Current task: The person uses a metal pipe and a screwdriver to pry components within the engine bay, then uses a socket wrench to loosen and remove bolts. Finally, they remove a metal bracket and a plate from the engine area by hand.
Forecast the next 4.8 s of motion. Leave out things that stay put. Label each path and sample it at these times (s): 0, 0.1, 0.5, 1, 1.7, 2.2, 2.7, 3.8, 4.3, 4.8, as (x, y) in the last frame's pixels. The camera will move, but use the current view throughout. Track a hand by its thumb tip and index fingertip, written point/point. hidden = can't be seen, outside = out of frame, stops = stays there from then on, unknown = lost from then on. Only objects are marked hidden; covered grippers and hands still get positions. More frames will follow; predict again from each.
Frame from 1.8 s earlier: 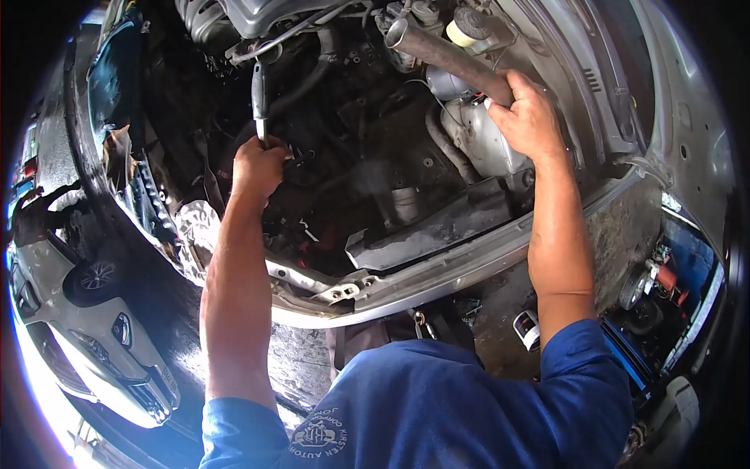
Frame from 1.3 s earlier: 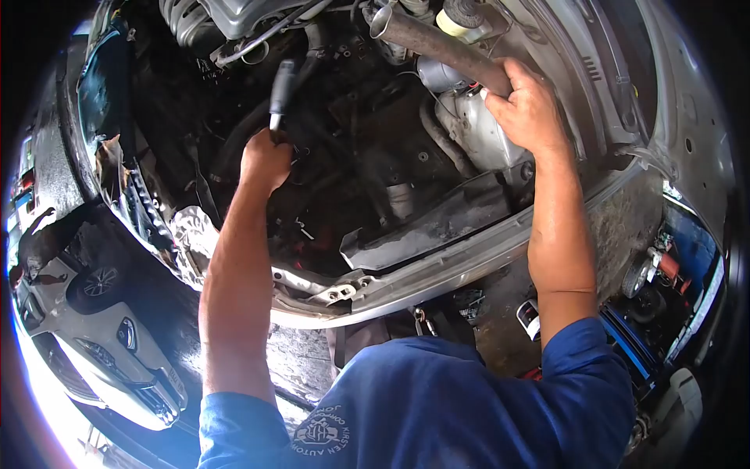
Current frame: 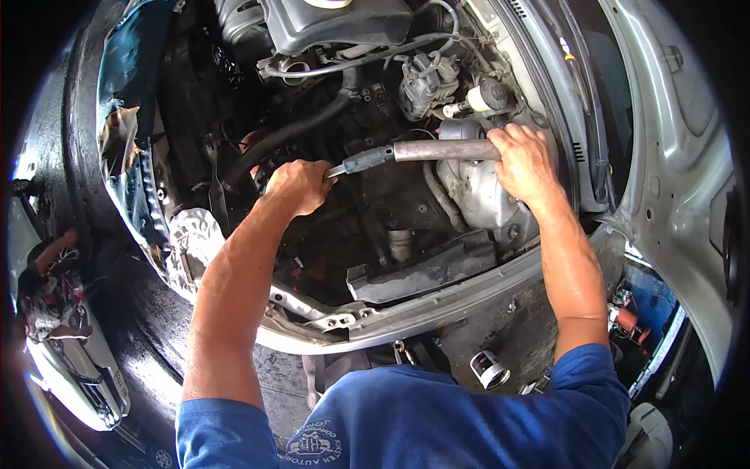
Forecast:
metal pipe: (455, 150) (447, 149) (385, 151) (380, 129) (384, 123) (350, 105) (304, 101) (403, 110) (431, 79) (309, 203)
ratchet wrench with gray grip: (352, 165) (346, 169) hidden hidden hidden hidden hidden (337, 166) (335, 161) (320, 161)
left hand: (335, 178)/(328, 175) (334, 179)/(327, 175) (347, 187)/(329, 160) (350, 176)/(322, 167) (327, 162)/(322, 143) (348, 168)/(336, 165) (335, 161)/(325, 161) (328, 182)/(333, 161) (322, 190)/(324, 167) (320, 188)/(318, 164)
right hand: (503, 154)/(496, 136) (497, 151)/(490, 134) (414, 142)/(407, 131) (393, 92)/(404, 93) (404, 97)/(412, 94) (336, 87)/(355, 77) (286, 97)/(299, 74) (408, 75)/(422, 79) (431, 43)/(432, 49) (288, 169)/(285, 166)

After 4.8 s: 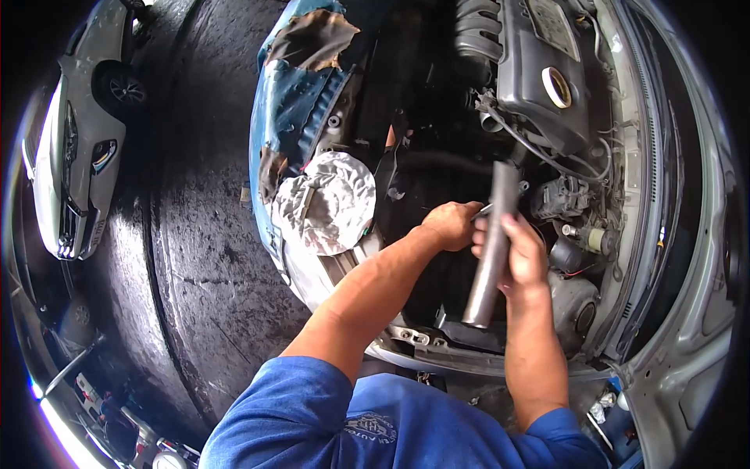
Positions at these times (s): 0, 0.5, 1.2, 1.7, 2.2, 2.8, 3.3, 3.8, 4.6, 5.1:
metal pipe: (493, 244) (317, 171) (311, 174) stops
ratchet wrench with gray grip: (485, 209) (495, 204) (498, 195) (461, 180) (440, 216) (483, 201) (473, 210) (511, 222) (491, 207) (442, 242)
left hand: (474, 229)/(479, 208) (483, 222)/(482, 210) (475, 222)/(458, 193) (397, 178)/(383, 151) (390, 174)/(380, 154) (393, 182)/(379, 158) (393, 187)/(380, 158) (388, 183)/(376, 160) stops
right hand: (505, 213)/(491, 204) (297, 162)/(331, 136) (471, 202)/(471, 204) (468, 217)/(470, 194) (468, 227)/(465, 217) (485, 238)/(483, 231) (482, 243)/(480, 234) (477, 232)/(479, 236) (472, 228)/(479, 232) (471, 253)/(463, 244)

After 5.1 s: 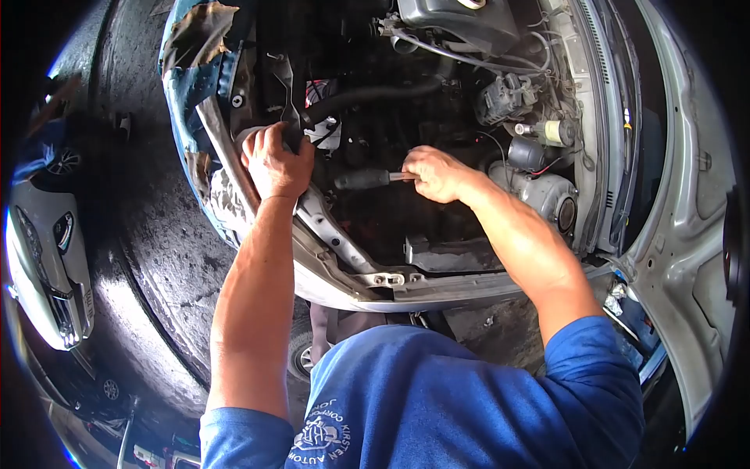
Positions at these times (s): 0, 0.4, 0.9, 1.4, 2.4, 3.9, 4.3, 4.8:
ratchet wrench with gray grip: (386, 177) (389, 187) (425, 135) (437, 128) (423, 154) (357, 104) (401, 134) (370, 106)
right hand: (420, 178)/(408, 172) (416, 178)/(411, 173) (439, 168)/(431, 159) (437, 169)/(432, 167) (386, 172)/(387, 174) (358, 143)/(363, 140) (360, 129)/(361, 139) (347, 139)/(354, 136)

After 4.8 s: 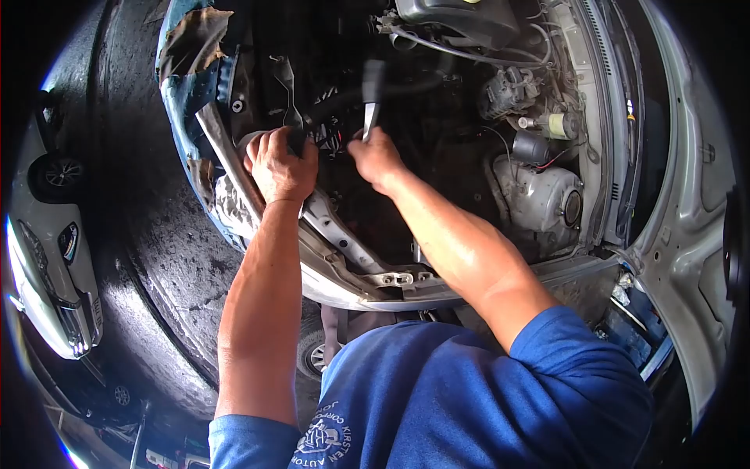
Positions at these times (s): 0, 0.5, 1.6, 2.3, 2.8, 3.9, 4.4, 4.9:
ratchet wrench with gray grip: (371, 106) (347, 126) (388, 123) (369, 120) (376, 115) (375, 111) (380, 117) (392, 83)
left hand: (309, 139)/(291, 126) (310, 139)/(289, 125) (317, 140)/(290, 117) (363, 154)/(356, 141) (359, 163)/(358, 128) (371, 164)/(364, 131) (356, 169)/(369, 129) (382, 150)/(387, 120)
right hand: (350, 140)/(357, 136) (361, 157)/(362, 151) (361, 155)/(367, 146) (359, 186)/(356, 170) (362, 171)/(356, 153) (364, 159)/(357, 143) (367, 155)/(360, 141) (373, 153)/(368, 138)

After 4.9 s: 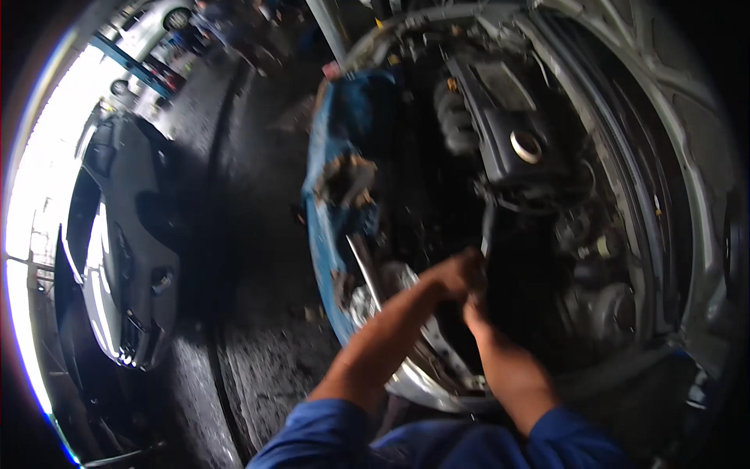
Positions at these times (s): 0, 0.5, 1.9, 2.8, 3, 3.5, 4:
ratchet wrench with gray grip: (486, 237) (341, 271) (359, 272) stops
left hand: (479, 283)/(483, 263) (358, 304)/(347, 286) (345, 250)/(323, 261) stops
right hand: (471, 289)/(467, 278) (457, 289)/(459, 287) (454, 292)/(458, 290) (454, 279)/(455, 274) (463, 287)/(462, 282) (453, 288)/(451, 283) (454, 293)/(454, 285)

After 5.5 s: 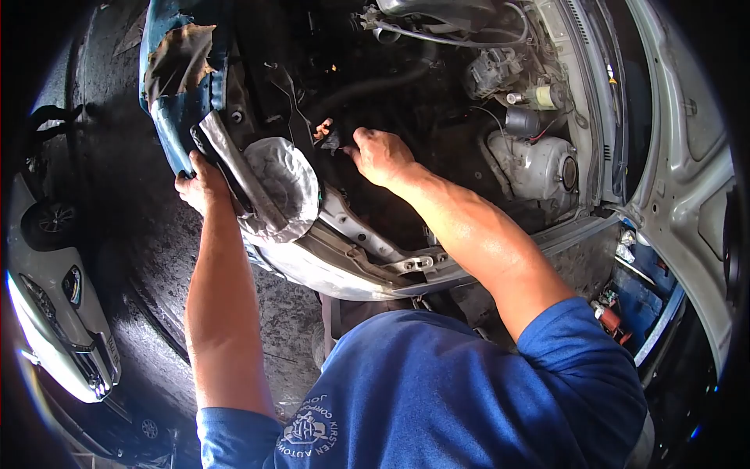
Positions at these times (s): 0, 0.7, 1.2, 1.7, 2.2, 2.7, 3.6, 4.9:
right hand: (354, 150)/(361, 144) (346, 156)/(341, 153) (353, 153)/(350, 145) (352, 145)/(350, 138) (357, 148)/(353, 142) (350, 148)/(348, 141) (352, 149)/(349, 140) (362, 151)/(359, 142)

